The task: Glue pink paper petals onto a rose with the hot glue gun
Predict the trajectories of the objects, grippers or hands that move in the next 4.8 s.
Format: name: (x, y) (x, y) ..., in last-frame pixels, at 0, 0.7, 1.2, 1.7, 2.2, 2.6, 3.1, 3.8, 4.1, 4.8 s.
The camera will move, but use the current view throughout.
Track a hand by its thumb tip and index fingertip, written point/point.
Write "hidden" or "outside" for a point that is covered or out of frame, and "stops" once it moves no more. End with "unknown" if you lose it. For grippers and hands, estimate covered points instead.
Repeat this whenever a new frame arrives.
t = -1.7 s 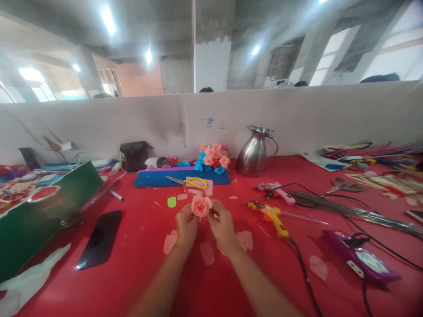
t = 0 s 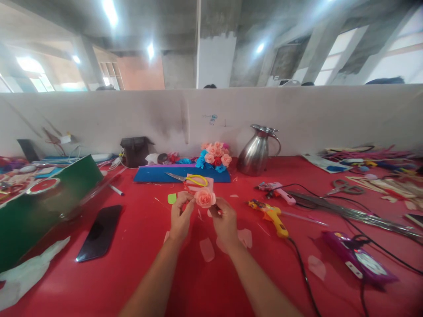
pink paper rose: (206, 199) (208, 198) (209, 196) (205, 201) (199, 209) (200, 207) (200, 206) (206, 195) (206, 196) (200, 199)
left hand: (194, 199)/(197, 202) (194, 198)/(196, 203) (197, 200)/(199, 206) (191, 196)/(196, 193) (193, 196)/(195, 201) (192, 195)/(194, 195) (189, 194)/(193, 196) (202, 205)/(204, 199) (208, 206)/(208, 199) (201, 205)/(201, 199)
right hand: (210, 205)/(206, 204) (206, 204)/(204, 200) (206, 203)/(204, 201) (203, 207)/(201, 202) (200, 210)/(198, 210) (201, 210)/(199, 208) (201, 210)/(198, 208) (204, 205)/(203, 205) (207, 206)/(204, 203) (219, 197)/(211, 202)

